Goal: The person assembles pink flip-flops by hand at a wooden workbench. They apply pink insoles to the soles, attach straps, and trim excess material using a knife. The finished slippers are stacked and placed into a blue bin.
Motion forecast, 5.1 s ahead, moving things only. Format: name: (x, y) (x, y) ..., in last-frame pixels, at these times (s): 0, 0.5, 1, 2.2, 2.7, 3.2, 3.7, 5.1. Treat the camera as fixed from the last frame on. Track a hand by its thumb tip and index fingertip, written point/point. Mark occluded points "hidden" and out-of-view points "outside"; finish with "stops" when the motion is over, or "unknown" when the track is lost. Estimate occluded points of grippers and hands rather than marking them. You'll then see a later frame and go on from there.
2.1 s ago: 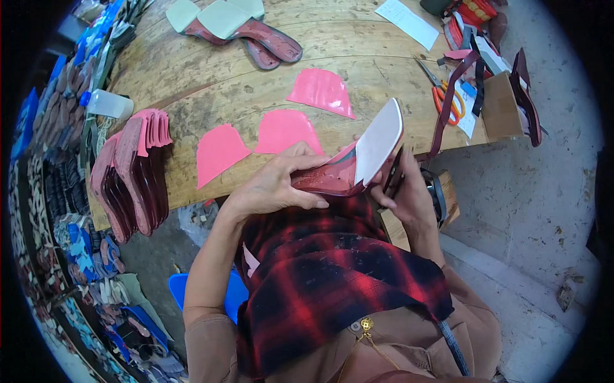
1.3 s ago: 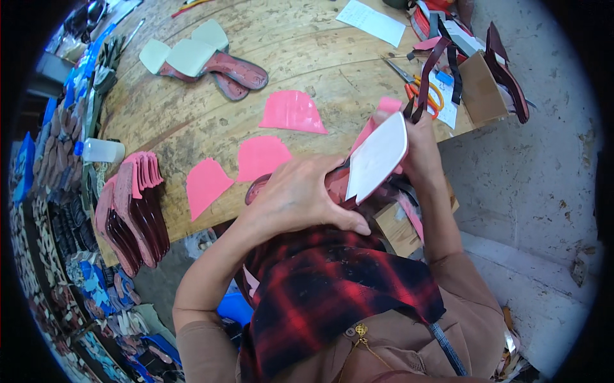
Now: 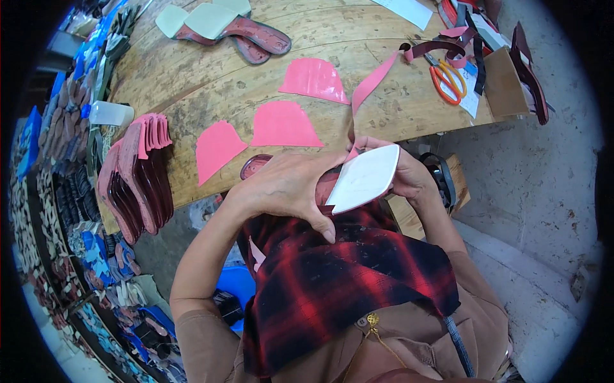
maroon shoe sole with white toe pad: (333, 185) (327, 166) (326, 160) (226, 123) (204, 99) (215, 136) (177, 209) (250, 186)
pink toe cover piece: (219, 148) (219, 148) (219, 148) (219, 148) (219, 148) (219, 148) (225, 142) (270, 143)
long pink and maroon strip: (371, 84) (392, 79) stops
small black thread snips: hidden hidden hidden (267, 113) (269, 141) (271, 169) (229, 166) (307, 127)
left hand: (329, 240)/(346, 154) (346, 205)/(323, 136) (336, 186)/(311, 142) (187, 114)/(200, 114) (197, 103)/(211, 92) (172, 143)/(220, 116) (183, 229)/(200, 203) (258, 179)/(270, 162)
right hand: (371, 148)/(355, 147) (409, 128)/(383, 108) (329, 136)/(325, 124) (243, 119)/(240, 120) (263, 155)/(271, 154) (244, 168)/(253, 184) (242, 162)/(221, 155) (285, 135)/(281, 144)

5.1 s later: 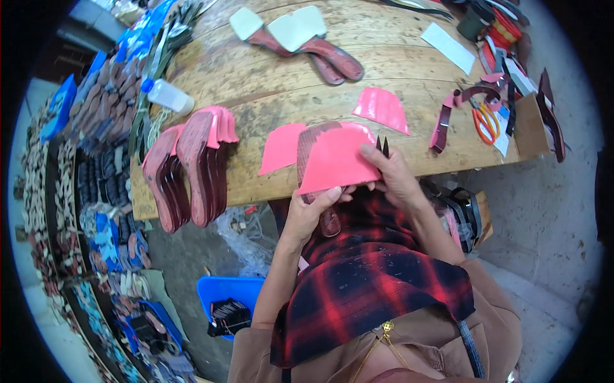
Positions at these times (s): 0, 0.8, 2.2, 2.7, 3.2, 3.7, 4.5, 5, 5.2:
maroon shoe sole with white toe pad: (321, 194) (350, 191) (337, 173) (144, 160) (153, 160) stops
maroon shoe sole with white toe pad: (314, 45) (314, 45) (314, 45) (314, 45) (314, 45) (310, 43) (315, 34) (366, 131) (376, 158)
pink toe cover piece: (338, 159) (352, 144) (368, 150) (164, 137) (175, 131) hidden hidden hidden hidden
long pink and maroon strip: (445, 117) (445, 117) (445, 117) (441, 124) (457, 110) (448, 123) (443, 122) (451, 105) (452, 121)
small black thread snips: (383, 148) (393, 145) hidden hidden hidden hidden hidden hidden (433, 140)
left hand: (336, 187)/(342, 175) (348, 222)/(356, 207) (341, 206)/(307, 178) (157, 185)/(137, 174) (285, 43)/(250, 36) (283, 39)/(274, 29) (272, 29)/(287, 24) (339, 80)/(345, 83) (350, 108)/(355, 112)
right hand: (364, 153)/(357, 160) (381, 141)/(365, 147) (457, 115)/(458, 107) (447, 130)/(447, 127) (434, 134)/(431, 123) (445, 142)/(440, 141) (441, 141)/(435, 140) (427, 127)/(429, 116) (412, 135)/(406, 130)

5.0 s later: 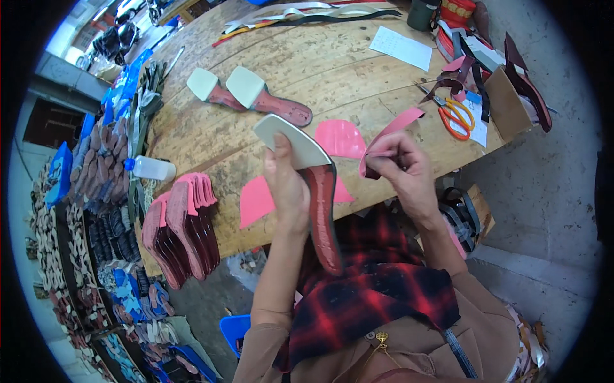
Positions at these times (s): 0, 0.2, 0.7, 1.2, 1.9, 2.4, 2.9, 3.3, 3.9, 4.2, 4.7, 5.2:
maroon shoe sole with white toe pad: (315, 177) (335, 196) (337, 196) (342, 182) (318, 208) (355, 217) (355, 221) (355, 222) (364, 222) (373, 224) (336, 201) (335, 227)
long pink and maroon strip: (393, 127) (398, 143) (393, 145) (399, 140) (405, 149) (400, 135) (389, 166) (364, 152) (400, 139) (405, 143) (362, 132) (412, 165)
small black thread snips: hidden (383, 168) (384, 171) hidden hidden (406, 184) (411, 220) (415, 197) (418, 163) (405, 161) (379, 157) (434, 177)
left hand: (275, 137)/(286, 134) (295, 159)/(306, 158) (299, 159)/(300, 155) (318, 150)/(307, 143) (329, 231)/(319, 192) (373, 267)/(366, 216) (365, 257)/(353, 224) (370, 243)/(364, 202) (362, 237)/(367, 210) (351, 222)/(351, 221) (365, 223)/(337, 166) (361, 243)/(355, 190)
right hand: (372, 158)/(374, 145) (358, 171)/(354, 166) (360, 173)/(362, 174) (356, 168)/(356, 170) (440, 83)/(443, 79) (382, 183)/(373, 186) (413, 187)/(393, 200) (382, 147)/(348, 164) (408, 155)/(396, 178) (425, 153)/(414, 175) (359, 140)/(327, 140) (419, 164)/(406, 170)

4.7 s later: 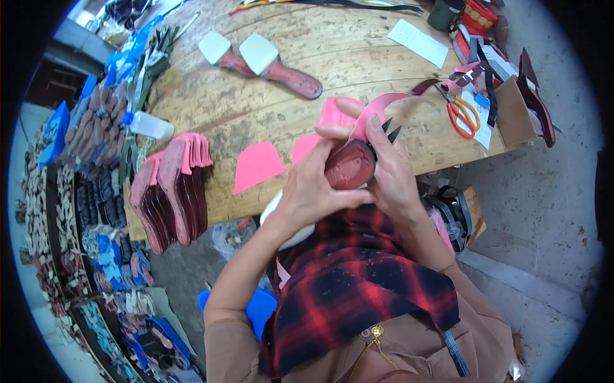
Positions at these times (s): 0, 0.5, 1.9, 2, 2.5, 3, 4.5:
maroon shoe sole with white toe pad: (338, 174) (336, 201) (376, 190) (374, 182) (392, 181) (384, 197) (362, 221)
long pink and maroon strip: (376, 105) (419, 147) (417, 163) (417, 158) (387, 149) (415, 120) (406, 141)
small black thread snips: (390, 132) (440, 162) hidden hidden hidden hidden hidden
left hand: (368, 198)/(345, 137) (360, 220)/(361, 163) (356, 130)/(362, 127) (350, 131)/(358, 129) (378, 221)/(370, 172) (361, 229)/(369, 187) (359, 266)/(376, 193)
right hand: (373, 111)/(339, 109) (427, 147)/(413, 151) (403, 181)/(388, 168) (401, 189)/(386, 163) (421, 159)/(390, 150) (405, 184)/(391, 176) (402, 187)/(383, 187)

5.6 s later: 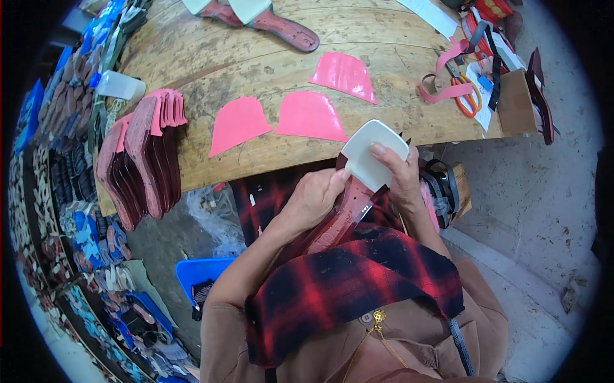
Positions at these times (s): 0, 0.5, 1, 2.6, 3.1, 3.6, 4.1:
maroon shoe sole with white toe pad: (357, 191) (333, 184) (230, 101) (248, 130) (190, 195) (236, 185) (254, 162)
pink toe cover piece: (239, 124) (239, 124) (239, 124) (239, 124) (234, 123) (231, 148) (305, 127)
small black thread snips: (407, 144) (350, 148) (292, 155) (322, 150) (247, 144) (286, 162) (340, 125)
left hand: (348, 175)/(341, 186) (322, 174)/(330, 155) (186, 83)/(201, 81) (276, 157)/(292, 131) (200, 199)/(211, 189) (234, 170)/(253, 152) (251, 194)/(260, 162)
right hand: (377, 149)/(367, 146) (352, 138)/(327, 129) (271, 149)/(275, 150) (294, 144)/(284, 154) (259, 140)/(240, 131) (265, 150)/(261, 132) (327, 107)/(315, 117)

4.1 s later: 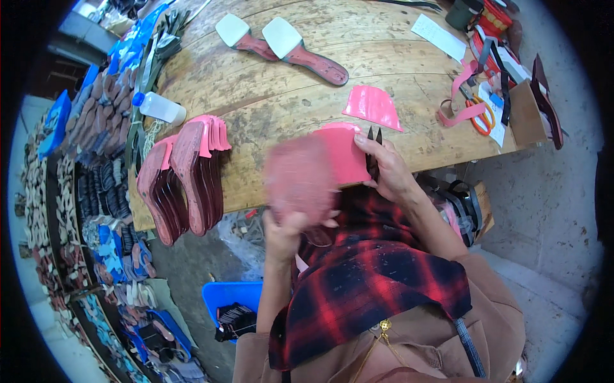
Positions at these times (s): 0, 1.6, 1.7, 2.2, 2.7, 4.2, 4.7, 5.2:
maroon shoe sole with white toe pad: (301, 184) (149, 181) (147, 176) (148, 171) stops
maroon shoe sole with white toe pad: (302, 56) (302, 56) (302, 56) (302, 56) (307, 33) (275, 157) (314, 207) (315, 216)
pink toe cover piece: (343, 153) (163, 163) (162, 156) (165, 151) stops
pink toe cover piece: (373, 106) (373, 106) (373, 106) (373, 106) (355, 97) (346, 111) (345, 131) (344, 82)
pink toe cover piece: (344, 144) (344, 144) (344, 144) (344, 144) (344, 144) (344, 144) (321, 140) (331, 148)
long pink and maroon strip: (456, 115) (456, 115) (456, 115) (460, 126) (489, 108) (437, 110) stops
small black thread snips: (373, 151) (431, 132) (465, 142) (493, 144) (527, 147) hidden hidden hidden
left hand: (299, 212)/(304, 185) (153, 201)/(140, 196) (156, 198)/(139, 196) (279, 59)/(261, 50) (278, 8)/(279, 12) (261, 97)/(273, 91) (349, 176)/(337, 171) (340, 196)/(330, 190)
right hand: (361, 136)/(351, 144) (425, 126)/(415, 127) (458, 131)/(448, 129) (487, 114)/(489, 122) (507, 132)/(510, 128) (382, 104)/(382, 106) (348, 102)/(350, 94) (355, 87)/(355, 79)

